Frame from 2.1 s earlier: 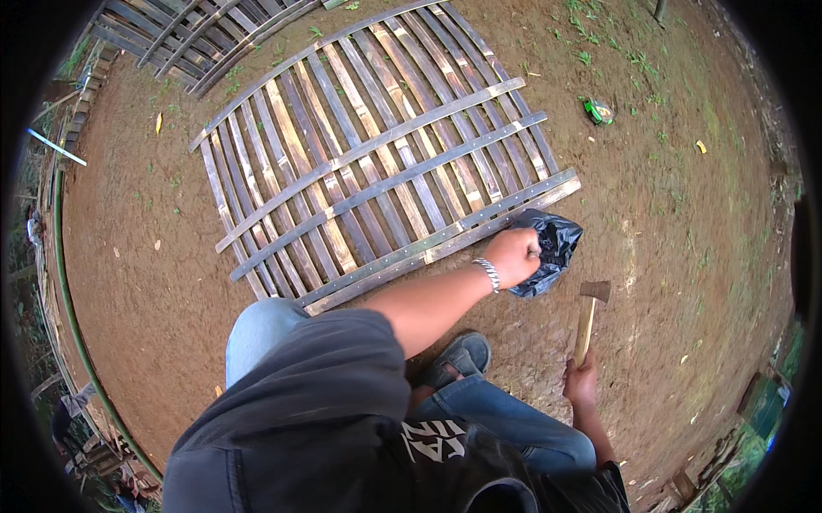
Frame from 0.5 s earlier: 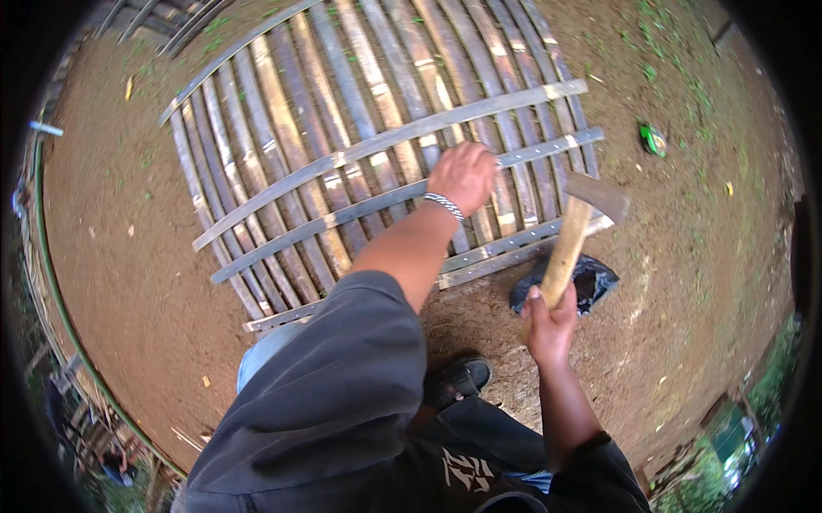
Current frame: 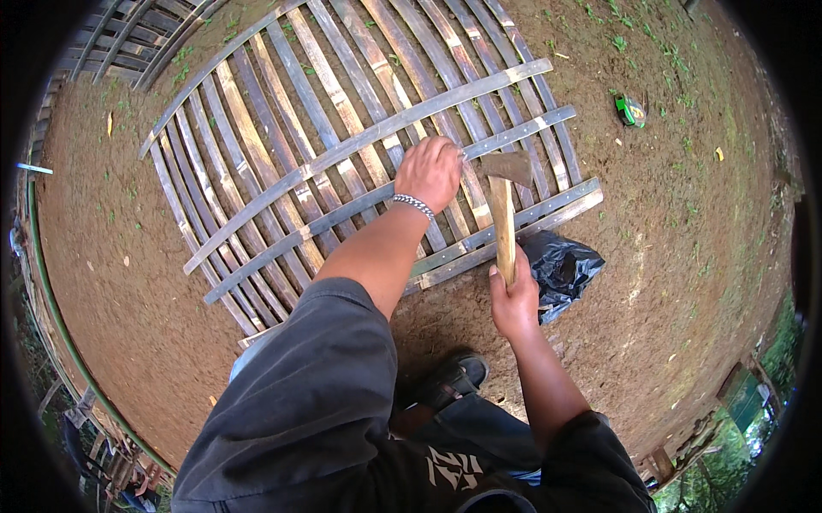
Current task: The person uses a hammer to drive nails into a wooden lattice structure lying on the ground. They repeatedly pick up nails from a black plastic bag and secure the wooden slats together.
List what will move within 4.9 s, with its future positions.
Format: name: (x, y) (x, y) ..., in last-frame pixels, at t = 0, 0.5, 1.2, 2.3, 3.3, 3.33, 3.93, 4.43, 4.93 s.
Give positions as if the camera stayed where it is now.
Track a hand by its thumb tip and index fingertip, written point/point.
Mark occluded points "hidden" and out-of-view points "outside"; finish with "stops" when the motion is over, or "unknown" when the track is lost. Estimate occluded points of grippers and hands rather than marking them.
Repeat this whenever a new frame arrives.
hatchet with wooden handle: (502, 215) (491, 195) (505, 189) (501, 196) (485, 193) (488, 191) (499, 194) (649, 312) (663, 377)
left hand: (458, 161)/(455, 155) (456, 162)/(453, 156) (456, 163)/(454, 158) (420, 137)/(401, 105) (421, 141)/(408, 105) (421, 141)/(408, 106) (421, 143)/(409, 109) (470, 174)/(461, 138) (532, 263)/(532, 261)
right hand: (496, 269)/(512, 241) (494, 252)/(508, 220) (502, 249)/(517, 217) (499, 257)/(516, 224) (495, 246)/(506, 215) (495, 244)/(506, 213) (495, 252)/(506, 225) (608, 362)/(623, 345) (617, 406)/(626, 400)

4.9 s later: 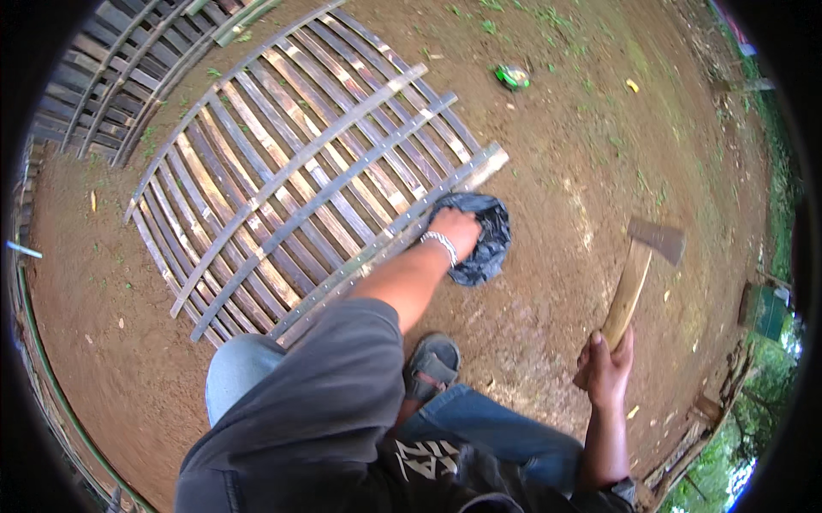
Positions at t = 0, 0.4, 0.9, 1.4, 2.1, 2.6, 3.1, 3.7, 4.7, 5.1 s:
hatchet with wooden handle: (632, 282) (623, 287) (595, 256) (568, 243) (508, 247) (392, 203) (391, 192) (396, 190) (406, 186) (392, 204)
left hand: (465, 236)/(467, 236) (467, 241)/(471, 235) (477, 238)/(480, 236) (364, 186)/(363, 178) (347, 180)/(346, 178) (347, 182)/(346, 182) (347, 181)/(347, 181) (348, 181)/(346, 182) (324, 175)/(316, 162) (315, 173)/(300, 153)
right hand: (594, 332)/(604, 324) (590, 331)/(599, 321) (568, 311)/(577, 296) (547, 300)/(555, 284) (498, 307)/(507, 291) (405, 249)/(410, 219) (404, 238)/(407, 207) (403, 238)/(406, 205) (417, 234)/(419, 201) (404, 245)/(407, 216)

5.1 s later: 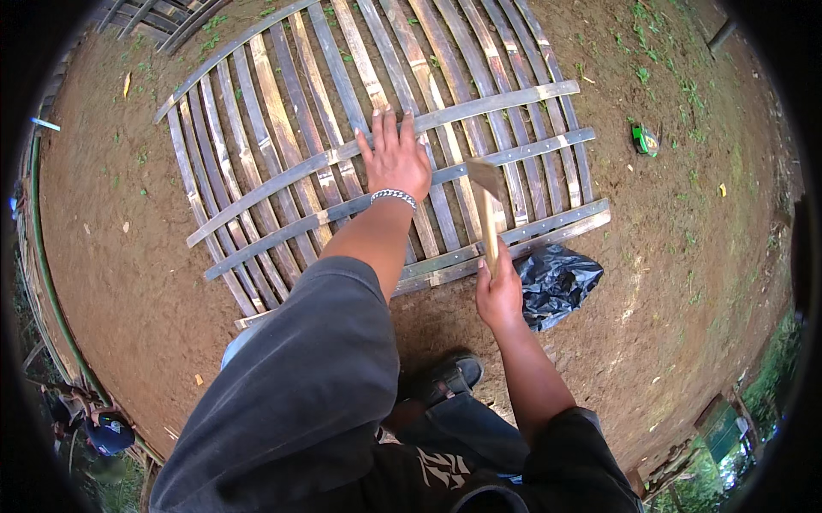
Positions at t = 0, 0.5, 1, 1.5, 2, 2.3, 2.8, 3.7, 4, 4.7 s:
hatchet with wooden handle: (487, 215) (492, 209) (533, 243) (475, 207) (530, 243) (640, 352) (638, 395) (620, 354) (598, 345) (530, 309)
left hand: (415, 145)/(405, 114) (413, 145)/(405, 113) (412, 144)/(405, 113) (412, 145)/(404, 114) (415, 142)/(407, 111) (493, 235)/(496, 222) (538, 278)/(534, 276) (503, 246)/(506, 241) (426, 172)/(422, 169) (430, 180)/(426, 177)
right hand: (482, 264)/(497, 235) (487, 257)/(504, 231) (490, 256)/(509, 231) (487, 260)/(498, 229) (520, 295)/(540, 267) (600, 390)/(616, 375) (595, 421)/(608, 409) (581, 391)/(593, 379) (564, 385)/(575, 373) (513, 364)/(527, 336)

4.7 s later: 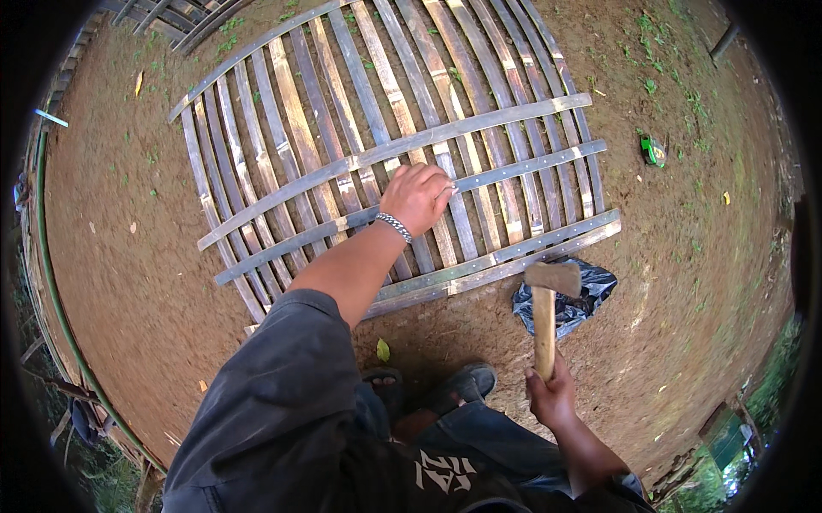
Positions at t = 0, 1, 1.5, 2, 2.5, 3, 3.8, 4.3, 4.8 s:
hatchet with wooden handle: (545, 318) (487, 228) (494, 233) (499, 222) (489, 228) (492, 221) (515, 221) (478, 222) (627, 343)
left hand: (448, 190)/(445, 187) (445, 192)/(441, 192) (445, 190)/(440, 191) (446, 191)/(442, 189) (419, 159)/(405, 128) (418, 158)/(407, 127) (419, 161)/(408, 130) (419, 160)/(408, 129) (426, 162)/(410, 132)
right hand: (527, 372)/(540, 345) (489, 278)/(501, 248) (489, 275)/(500, 244) (494, 273)/(510, 244) (487, 276)/(499, 245) (494, 272)/(508, 243) (497, 269)/(513, 241) (491, 270)/(500, 237) (611, 390)/(631, 363)

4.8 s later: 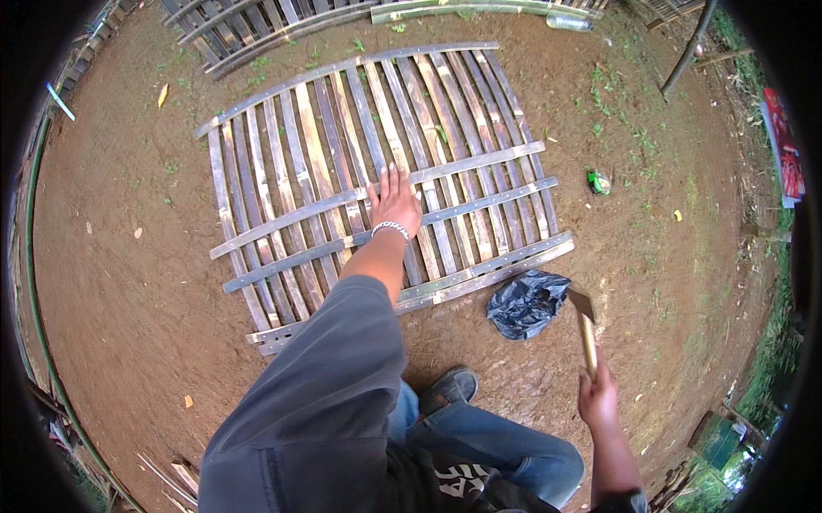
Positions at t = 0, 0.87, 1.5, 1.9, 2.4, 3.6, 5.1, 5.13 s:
hatchet with wooden handle: (587, 333) (484, 323) (490, 350) (472, 314) (455, 298) (444, 289) (194, 355) (178, 371)
left hand: (411, 197)/(398, 172) (163, 437)/(178, 407) unknown
right hand: (580, 375)/(594, 350) (477, 336)/(470, 342) (464, 336)/(464, 334) (462, 329)/(464, 326) (459, 323)/(457, 316) (462, 318)/(458, 303) (239, 384)/(213, 340) (219, 404)/(192, 357)

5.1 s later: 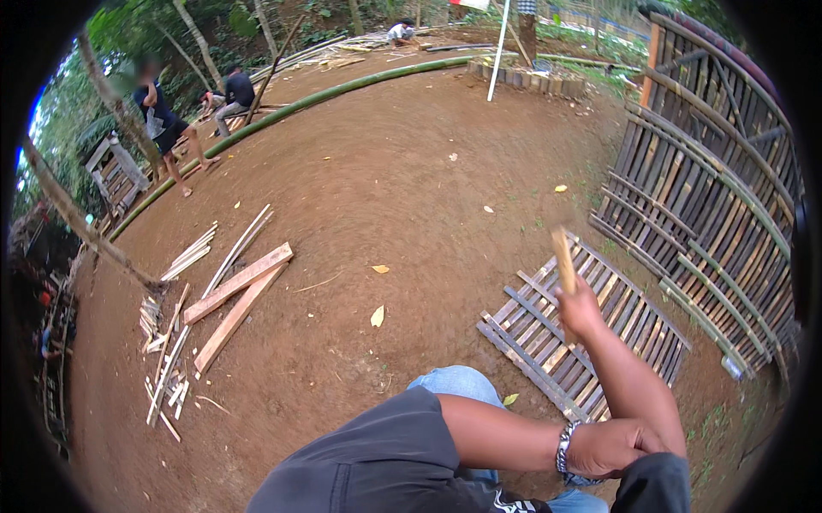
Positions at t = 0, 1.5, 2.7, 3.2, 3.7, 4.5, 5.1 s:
hatchet with wooden handle: (565, 268) (574, 330) (644, 481) outside outside outside outside
left hand: (661, 466)/(660, 481) (677, 464)/(689, 461) (569, 482)/(571, 482) (549, 488)/(549, 478) (568, 480)/(566, 479) (571, 466)/(569, 464) (573, 467)/(578, 470)
right hand: (556, 292)/(565, 275) (564, 360)/(568, 355) (641, 473)/(638, 474) outside outside outside outside

